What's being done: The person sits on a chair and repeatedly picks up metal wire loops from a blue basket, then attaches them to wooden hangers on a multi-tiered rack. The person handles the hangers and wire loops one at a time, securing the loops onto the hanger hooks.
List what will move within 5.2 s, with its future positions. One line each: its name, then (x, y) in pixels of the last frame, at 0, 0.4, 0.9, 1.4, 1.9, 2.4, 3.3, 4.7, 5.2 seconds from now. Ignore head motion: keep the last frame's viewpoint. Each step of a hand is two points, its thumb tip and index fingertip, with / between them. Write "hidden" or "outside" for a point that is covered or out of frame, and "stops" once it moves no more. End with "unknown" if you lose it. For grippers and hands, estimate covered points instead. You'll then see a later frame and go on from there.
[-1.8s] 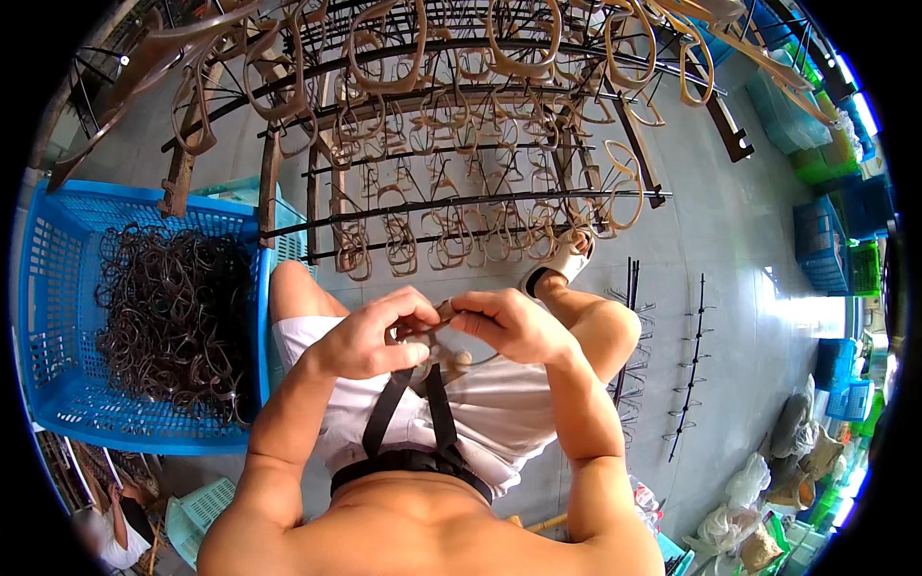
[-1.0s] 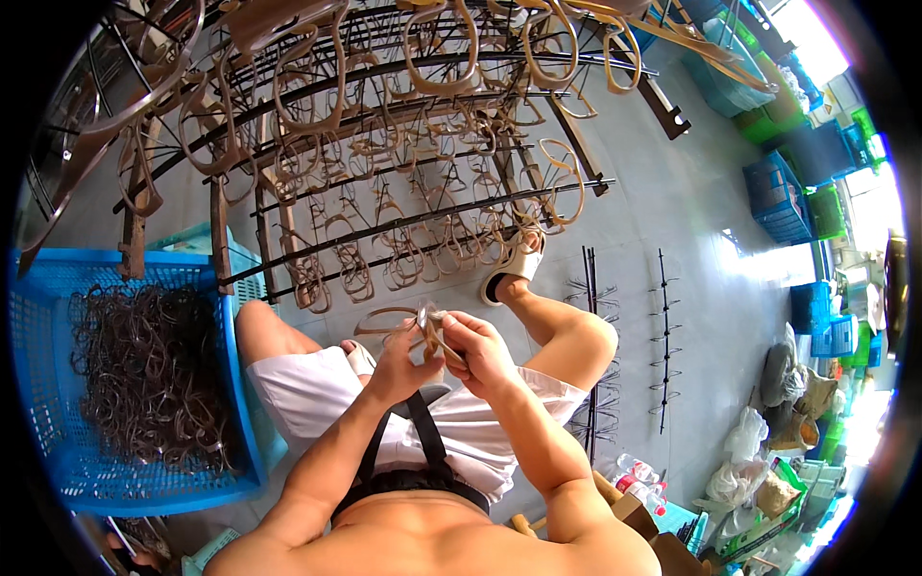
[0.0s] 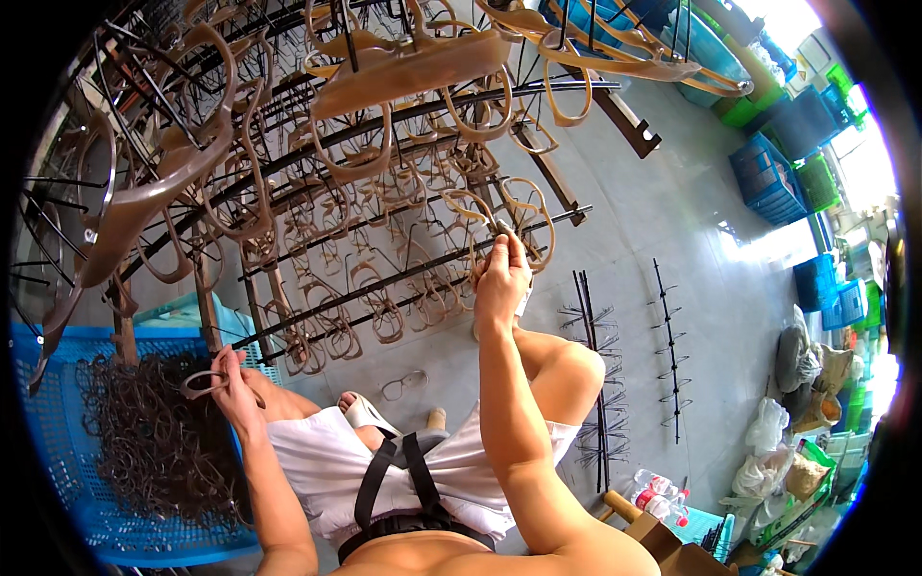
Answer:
brown eyeglass frame: (219, 383) (217, 383) (219, 384) (219, 386) (218, 385) (352, 458) (395, 306) (416, 253) (395, 259)
left hand: (226, 356)/(228, 348) (223, 353)/(229, 347) (224, 353)/(231, 347) (226, 353)/(233, 346) (227, 355)/(234, 344) (389, 497)/(418, 488) (320, 405)/(321, 395) (216, 402)/(210, 401) (211, 406)/(201, 400)
right hand: (503, 237)/(494, 230) (505, 240)/(495, 233) (498, 242)/(490, 232) (487, 245)/(483, 237) (489, 245)/(489, 238) (367, 466)/(342, 441) (422, 340)/(423, 313) (443, 265)/(433, 258) (419, 282)/(418, 266)

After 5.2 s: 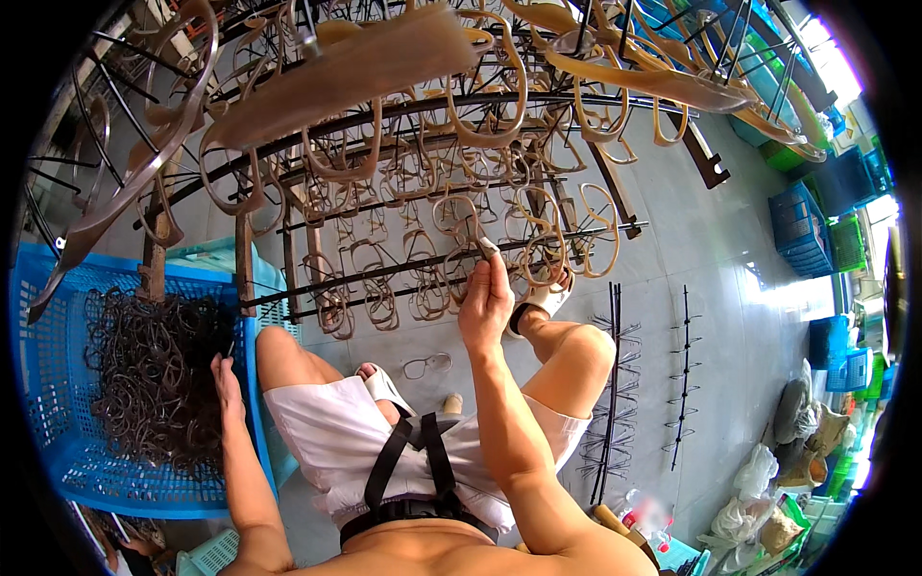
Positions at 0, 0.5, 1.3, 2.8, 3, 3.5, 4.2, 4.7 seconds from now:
brown eyeglass frame: (461, 238) (473, 236) (480, 239) (425, 247) (409, 256) (423, 248) (411, 250) (411, 249)
left hand: (227, 356)/(217, 348) (229, 361)/(233, 367) (209, 365)/(217, 364) (238, 356)/(230, 360) (242, 364)/(233, 361) (233, 375)/(226, 361) (241, 358)/(238, 355) (196, 356)/(206, 357)
right hand: (482, 265)/(483, 249) (489, 257)/(496, 239) (498, 258)/(502, 248) (437, 265)/(436, 254) (418, 272)/(423, 256) (428, 268)/(432, 252) (414, 267)/(421, 251) (418, 263)/(425, 244)

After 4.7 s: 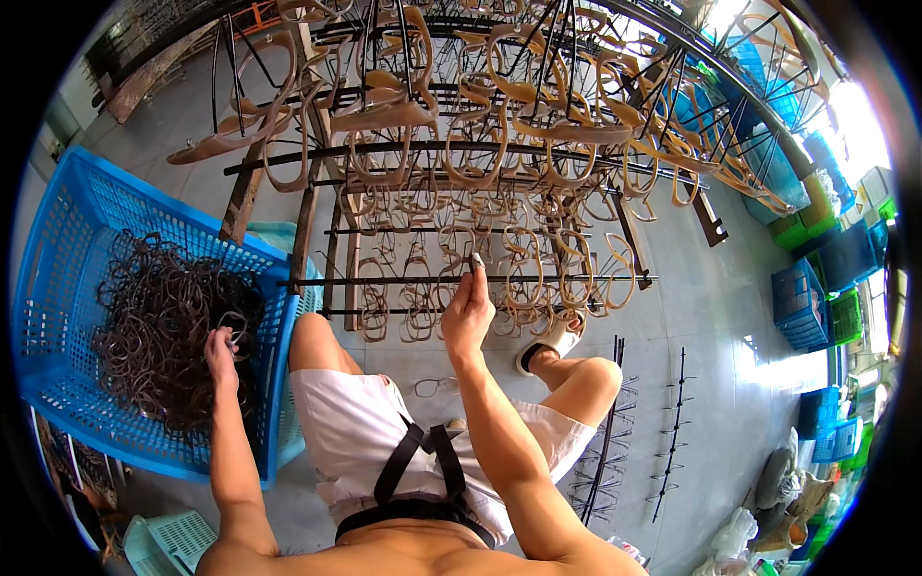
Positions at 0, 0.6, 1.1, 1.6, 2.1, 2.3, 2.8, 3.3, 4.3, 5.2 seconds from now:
brown eyeglass frame: (230, 331) (235, 373) (335, 318) (413, 276) (408, 271) (411, 267) (392, 267) stops
brown eyeglass frame: (230, 334) (240, 379) (327, 389) (348, 399) (332, 393) (330, 396) (330, 389) (328, 378) (321, 345) (359, 277)
brown eyeglass frame: (230, 337) (231, 381) (323, 391) (344, 401) (328, 394) (326, 397) (325, 392) (322, 383) (293, 358) (264, 307)
left hand: (219, 326)/(228, 330) (208, 376)/(233, 383) (292, 394)/(319, 382) (336, 400)/(342, 385) (304, 379)/(307, 370) (306, 384)/(309, 375) (307, 384)/(315, 381) (310, 382)/(316, 375) (306, 402)/(316, 386) (283, 340)/(289, 319)
right hand: (467, 277)/(475, 263) (382, 346)/(394, 308) (367, 366)/(366, 345) (437, 295)/(443, 286) (429, 287)/(425, 286) (433, 282)/(424, 286) (418, 282)/(407, 287) (406, 284)/(411, 280) (336, 370)/(336, 357) (378, 289)/(378, 297)

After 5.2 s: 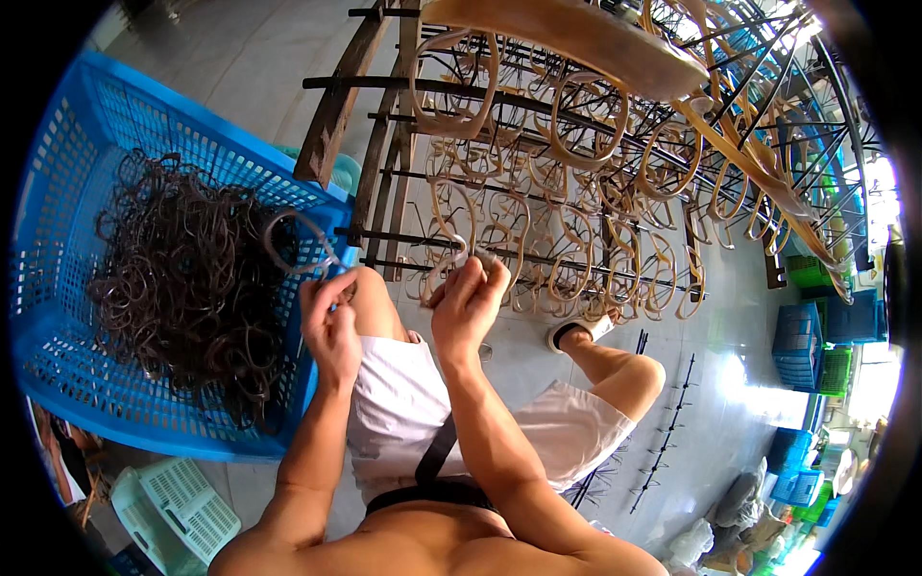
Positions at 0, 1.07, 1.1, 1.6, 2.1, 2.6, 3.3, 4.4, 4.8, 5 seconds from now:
brown eyeglass frame: (449, 242) (454, 245) (454, 245) (454, 246) (449, 247) (450, 240) (433, 232) (426, 234) stops
brown eyeglass frame: (320, 262) (411, 240) (412, 240) (412, 240) (413, 241) (409, 236) (403, 234) (389, 240) stops
left hand: (341, 304)/(351, 279) (427, 256)/(418, 246) (427, 256)/(418, 246) (428, 258)/(420, 246) (426, 258)/(421, 247) (421, 253)/(416, 241) (409, 253)/(412, 244) (406, 247)/(407, 253) (403, 246)/(405, 243) (403, 247)/(402, 251)
right hand: (472, 261)/(468, 269) (455, 260)/(456, 258) (456, 259)/(455, 259) (455, 262)/(448, 267) (444, 260)/(450, 253) (447, 261)/(441, 258) (430, 259)/(434, 249) (425, 265)/(440, 237) (416, 262)/(432, 235) (424, 259)/(434, 242)

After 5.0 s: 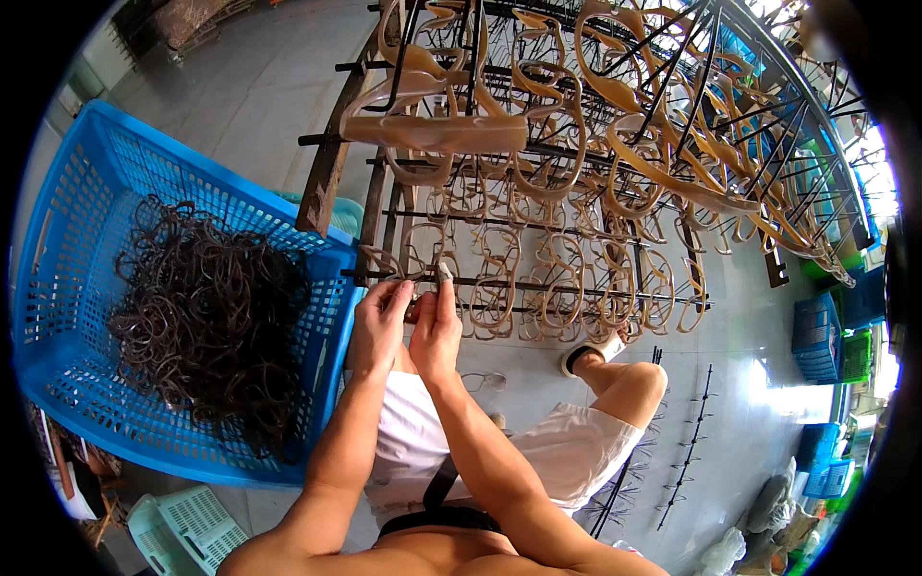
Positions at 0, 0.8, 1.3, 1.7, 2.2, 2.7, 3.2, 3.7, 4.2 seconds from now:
brown eyeglass frame: (392, 276) (392, 275) (392, 277) (401, 284) (284, 282) (152, 201) (271, 139) (264, 164) (199, 266)
multi-tiered wheeled rack: (545, 187) (545, 187) (545, 187) (545, 187) (545, 187) (582, 121) (559, 82) (571, 106) (577, 112)
left hand: (408, 284)/(407, 288) (405, 280)/(405, 282) (414, 277)/(409, 279) (408, 279)/(412, 279) (314, 314)/(307, 277) (261, 206)/(220, 159) (335, 154)/(328, 130) (311, 216)/(299, 177) (234, 297)/(224, 281)
right hand: (428, 294)/(437, 279) (418, 295)/(431, 268) (426, 295)/(442, 271) (436, 306)/(443, 290) (689, 344)/(691, 334) (771, 293)/(774, 286) (755, 220)/(757, 214) (754, 266)/(759, 257) (773, 281)/(791, 259)

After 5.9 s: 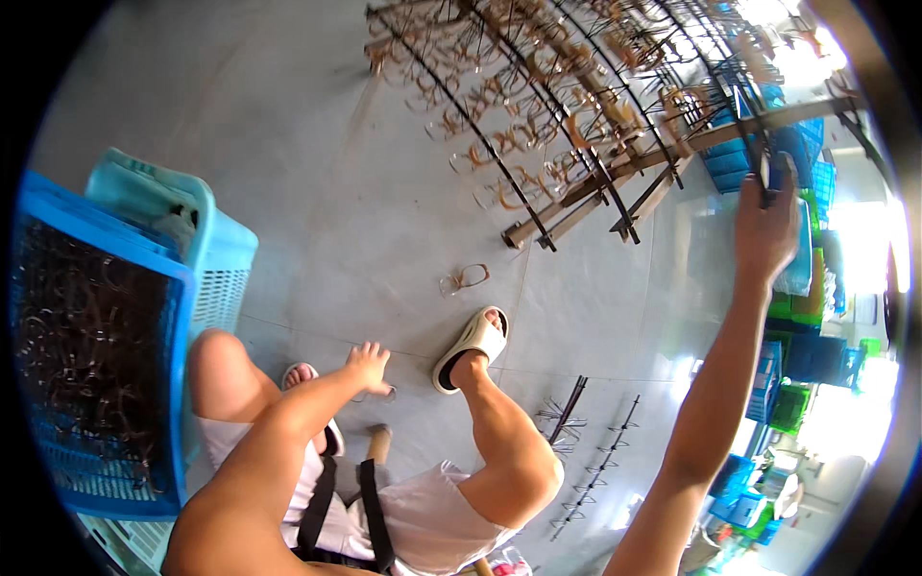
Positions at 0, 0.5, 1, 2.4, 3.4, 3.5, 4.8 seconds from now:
thin amber eyeglass frame: (464, 279) (464, 279) (454, 304) hidden hidden hidden hidden
multi-tiered wheeled rack: (634, 86) (609, 78) (591, 73) outside (712, 20) (711, 21) (668, 52)
left hand: (384, 390)/(385, 353) (434, 347)/(440, 337) (446, 318)/(447, 311) (257, 407)/(253, 394) unknown

